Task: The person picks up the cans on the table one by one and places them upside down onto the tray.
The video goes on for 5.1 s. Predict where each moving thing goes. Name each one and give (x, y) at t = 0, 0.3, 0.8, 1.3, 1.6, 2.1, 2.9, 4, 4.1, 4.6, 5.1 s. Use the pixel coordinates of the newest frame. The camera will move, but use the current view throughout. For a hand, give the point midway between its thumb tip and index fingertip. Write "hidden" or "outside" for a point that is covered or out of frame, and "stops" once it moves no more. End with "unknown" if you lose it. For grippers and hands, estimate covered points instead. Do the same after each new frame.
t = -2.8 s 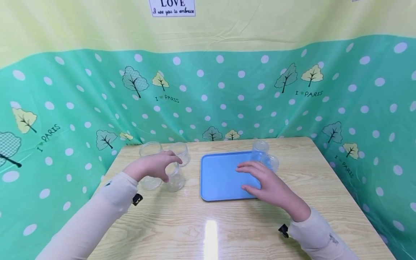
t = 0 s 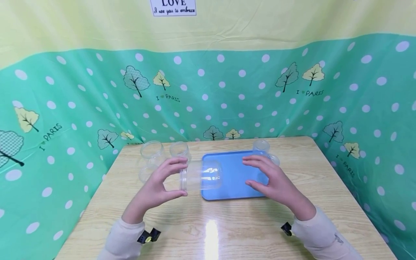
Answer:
tall clear plastic jar: (201, 176) (204, 178) (209, 177) (215, 180) (216, 181) (218, 181) (220, 182) (221, 182) (222, 182) (223, 181) (228, 175)
left hand: (184, 182) (186, 184) (191, 183) (197, 184) (199, 185) (200, 186) (202, 188) (202, 189) (202, 188) (201, 186) (198, 180)
right hand: (243, 175) (243, 175) (241, 177) (237, 180) (236, 181) (237, 182) (237, 185) (234, 185) (235, 185) (237, 183) (242, 178)

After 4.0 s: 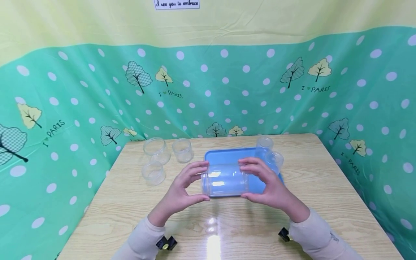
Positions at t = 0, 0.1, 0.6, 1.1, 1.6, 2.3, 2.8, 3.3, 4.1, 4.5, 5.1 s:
tall clear plastic jar: (225, 180) (226, 180) (226, 179) (231, 172) (235, 166) (242, 148) (243, 139) (241, 138) (242, 145) (242, 150) (243, 151)
left hand: (205, 186) (205, 186) (205, 184) (201, 178) (202, 177) (206, 181) (207, 183) (208, 183) stops
right hand: (238, 184) (239, 183) (240, 181) (246, 176) (251, 170) (254, 146) (248, 135) (241, 133) (239, 140) (238, 145) (237, 147)

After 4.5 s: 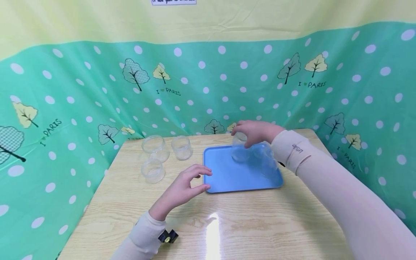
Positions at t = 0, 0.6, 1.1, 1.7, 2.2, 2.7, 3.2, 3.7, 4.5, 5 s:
right hand: (237, 142) (235, 144) (235, 144) (235, 144) (235, 142) (233, 143) (229, 144) (229, 147) (234, 158) (238, 164)

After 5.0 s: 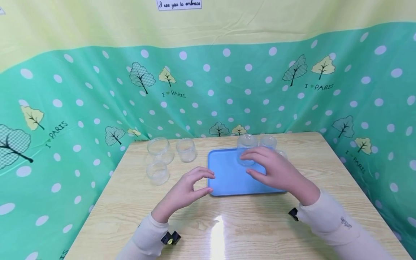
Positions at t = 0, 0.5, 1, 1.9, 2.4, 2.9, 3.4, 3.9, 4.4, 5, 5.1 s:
left hand: (212, 187) (211, 186) (210, 187) (209, 186) (209, 185) (205, 181) (185, 166) (165, 162) (164, 164) (164, 169) (164, 169)
right hand: (242, 167) (247, 173) (249, 175) (246, 179) stops

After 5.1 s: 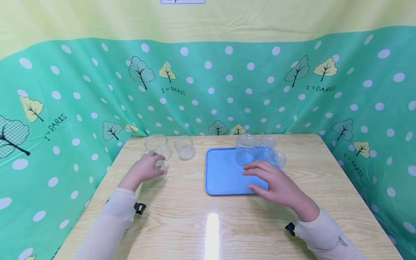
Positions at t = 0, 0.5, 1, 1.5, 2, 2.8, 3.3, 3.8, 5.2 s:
short clear plastic jar: (157, 170) (157, 170) (159, 169) (161, 164) (166, 165) (184, 162) (196, 167) (204, 170) (219, 173)
left hand: (161, 167) (161, 167) (162, 166) (162, 160) (166, 163) (182, 161) (193, 165) (200, 170) (209, 173)
right hand: (243, 182) (244, 182) (245, 183) (247, 179) (249, 177) (251, 173) (251, 174) (250, 175) (246, 175)

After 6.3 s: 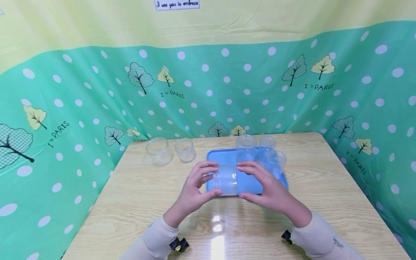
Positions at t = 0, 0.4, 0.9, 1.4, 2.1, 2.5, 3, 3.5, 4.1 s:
short clear plastic jar: (225, 181) (227, 182) (228, 183) (228, 184) (229, 183) (229, 183) (231, 180) (235, 175) (241, 167)
right hand: (237, 184) (235, 186) (234, 187) (234, 189) (234, 189) (235, 189) (238, 186) (242, 179) (245, 169)

